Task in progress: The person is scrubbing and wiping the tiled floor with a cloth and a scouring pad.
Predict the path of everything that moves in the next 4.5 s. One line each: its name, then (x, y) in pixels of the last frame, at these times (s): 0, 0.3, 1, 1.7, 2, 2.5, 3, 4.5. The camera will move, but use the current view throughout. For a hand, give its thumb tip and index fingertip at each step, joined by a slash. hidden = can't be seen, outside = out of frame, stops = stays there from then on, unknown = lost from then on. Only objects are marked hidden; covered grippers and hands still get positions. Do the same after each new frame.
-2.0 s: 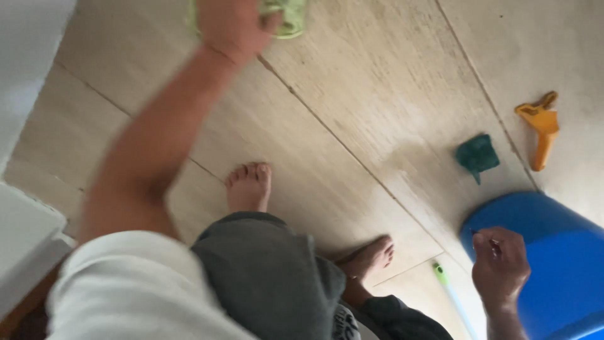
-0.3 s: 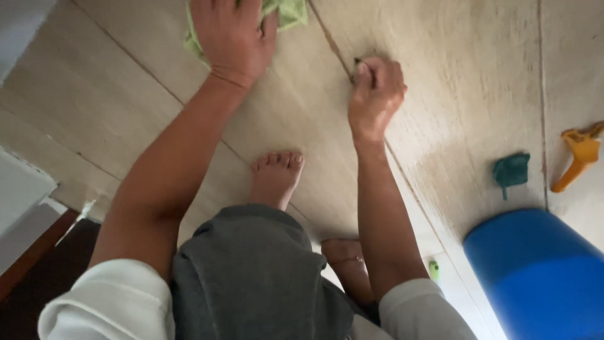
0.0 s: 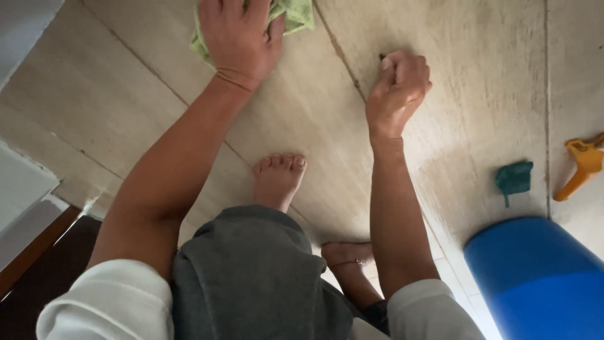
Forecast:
light green cloth: (253, 19) (255, 19) (253, 18) (252, 17) (252, 10) (254, 8) (253, 13) (250, 3)
small dark scouring pad: (384, 59) (381, 60) (384, 58) (386, 31) hidden hidden hidden outside
right hand: (394, 63)/(387, 65) (394, 65)/(384, 66) (392, 61)/(386, 64) (393, 33)/(392, 41) outside outside outside outside

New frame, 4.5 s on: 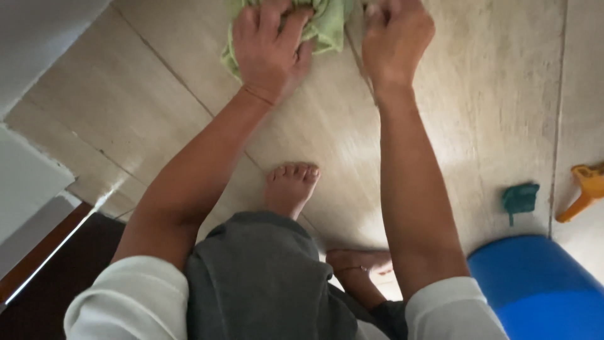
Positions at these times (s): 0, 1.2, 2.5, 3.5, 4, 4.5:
light green cloth: (288, 30) (229, 101) (230, 98) (232, 96) (231, 97) (247, 42)
small dark scouring pad: (366, 7) (376, 42) (365, 28) (356, 26) (359, 18) (469, 44)
left hand: (301, 38)/(309, 14) (246, 114)/(234, 90) (251, 111)/(235, 87) (252, 112)/(235, 87) (252, 110)/(235, 85) (275, 69)/(256, 27)
right hand: (378, 12)/(383, 21) (383, 45)/(385, 43) (379, 40)/(370, 32) (372, 29)/(365, 25) (372, 20)/(366, 23) (469, 52)/(465, 56)

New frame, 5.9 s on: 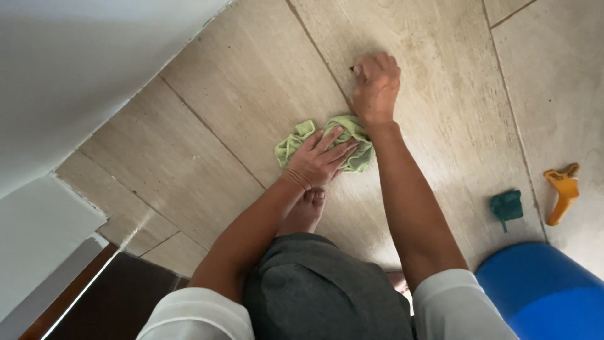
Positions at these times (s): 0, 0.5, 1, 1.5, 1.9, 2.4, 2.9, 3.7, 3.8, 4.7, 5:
light green cloth: (327, 144) (328, 145) (328, 142) (330, 124) (375, 80) (235, 109) (233, 110) (250, 96) (276, 68) (373, 166) (370, 166)
small dark scouring pad: (354, 69) (355, 70) (358, 66) (399, 75) (483, 112) (345, 69) (334, 66) (366, 79) (394, 110) (449, 156) (459, 152)
left hand: (344, 164)/(356, 145) (343, 164)/(356, 145) (347, 163)/(358, 144) (345, 142)/(359, 111) (381, 99)/(396, 70) (250, 123)/(240, 100) (251, 122)/(239, 98) (265, 107)/(259, 79) (292, 85)/(286, 53) (375, 187)/(395, 175) (374, 187)/(393, 175)
right hand: (360, 71)/(357, 67) (364, 70)/(360, 68) (366, 69)/(361, 68) (408, 80)/(405, 78) (496, 103)/(494, 109) (354, 71)/(355, 69) (346, 64)/(338, 60) (375, 81)/(374, 80) (397, 114)/(397, 113) (459, 164)/(463, 162) (465, 156)/(465, 155)

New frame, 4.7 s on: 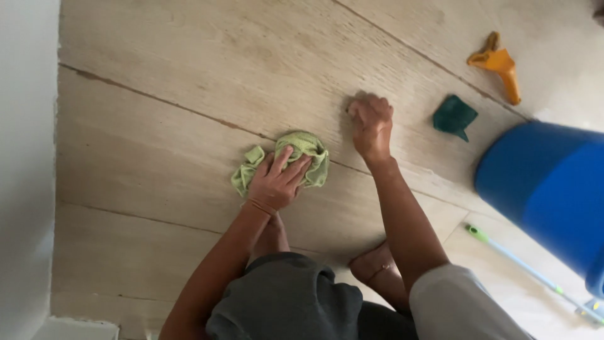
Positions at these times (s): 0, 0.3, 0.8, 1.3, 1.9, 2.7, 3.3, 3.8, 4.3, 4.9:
light green cloth: (286, 161) (284, 163) (285, 162) (298, 76) (341, 180) (317, 180) (314, 174) (230, 69) (197, 75) (196, 73)
small dark scouring pad: (349, 110) (352, 103) (352, 98) (426, 99) (360, 92) hidden hidden (390, 96) (333, 84) (332, 84)
left hand: (302, 178)/(309, 159) (302, 178)/(308, 159) (303, 176)/(310, 157) (319, 105)/(322, 73) (359, 200)/(374, 185) (348, 201)/(346, 195) (347, 198)/(344, 190) (256, 79)/(249, 46) (217, 74)/(200, 47) (215, 73)/(198, 46)
right hand: (365, 110)/(363, 109) (361, 102)/(357, 102) (364, 97)/(358, 100) (429, 90)/(428, 95) (368, 97)/(363, 95) (331, 92)/(331, 79) (329, 93)/(332, 79) (391, 99)/(393, 98) (342, 84)/(340, 86) (341, 86)/(337, 89)

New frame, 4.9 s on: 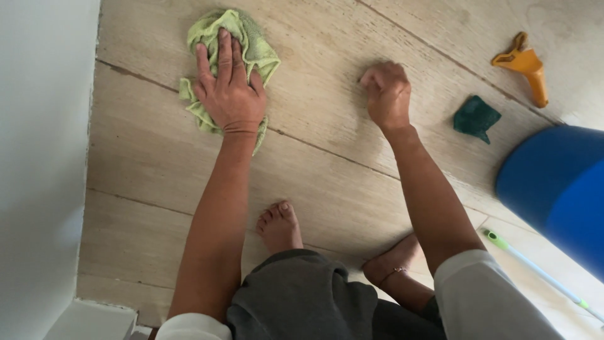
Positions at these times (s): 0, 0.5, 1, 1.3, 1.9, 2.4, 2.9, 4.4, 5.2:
light green cloth: (229, 66) (229, 65) (230, 67) (230, 67) (229, 67) (233, 61) (271, 58) (254, 63) (253, 67)
small dark scouring pad: (361, 80) (360, 76) (356, 74) (353, 76) (350, 72) (354, 63) (429, 93) (370, 106) (369, 108)
left hand: (247, 67)/(233, 39) (247, 66)/(233, 38) (248, 68)/(234, 38) (245, 68)/(233, 37) (247, 68)/(235, 37) (248, 68)/(237, 39) (294, 69)/(287, 35) (274, 60)/(263, 33) (279, 60)/(265, 39)
right hand: (370, 82)/(366, 84) (374, 80)/(366, 82) (365, 75)/(362, 78) (363, 73)/(359, 77) (363, 72)/(357, 76) (365, 70)/(359, 71) (435, 91)/(437, 92) (379, 109)/(374, 110) (378, 110)/(373, 112)

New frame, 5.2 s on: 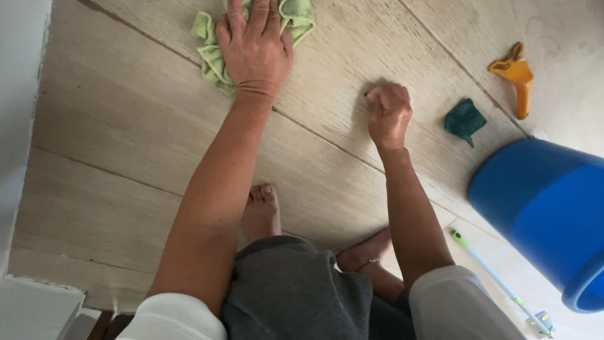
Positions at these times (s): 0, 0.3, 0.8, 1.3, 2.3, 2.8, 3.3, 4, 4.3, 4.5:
light green cloth: (253, 30) (256, 29) (358, 151) (265, 72) (262, 72) (262, 70) (298, 72) (353, 82) outside outside
small dark scouring pad: (368, 94) (369, 102) (447, 133) (371, 115) (374, 108) (375, 110) (399, 116) (434, 127) (396, 114) (384, 113)
left hand: (282, 27)/outside (279, 29)/outside (367, 166)/(393, 153) (284, 84)/(281, 58) (286, 84)/(281, 57) (281, 83)/(279, 56) (311, 94)/(310, 62) (355, 105)/(377, 81) outside outside
right hand: (377, 98)/(372, 99) (383, 103)/(377, 103) (450, 123)/(450, 127) (381, 116)/(378, 114) (381, 111)/(378, 113) (381, 115)/(379, 114) (414, 129)/(411, 127) (440, 138)/(436, 123) (392, 118)/(392, 115) (386, 115)/(388, 108)

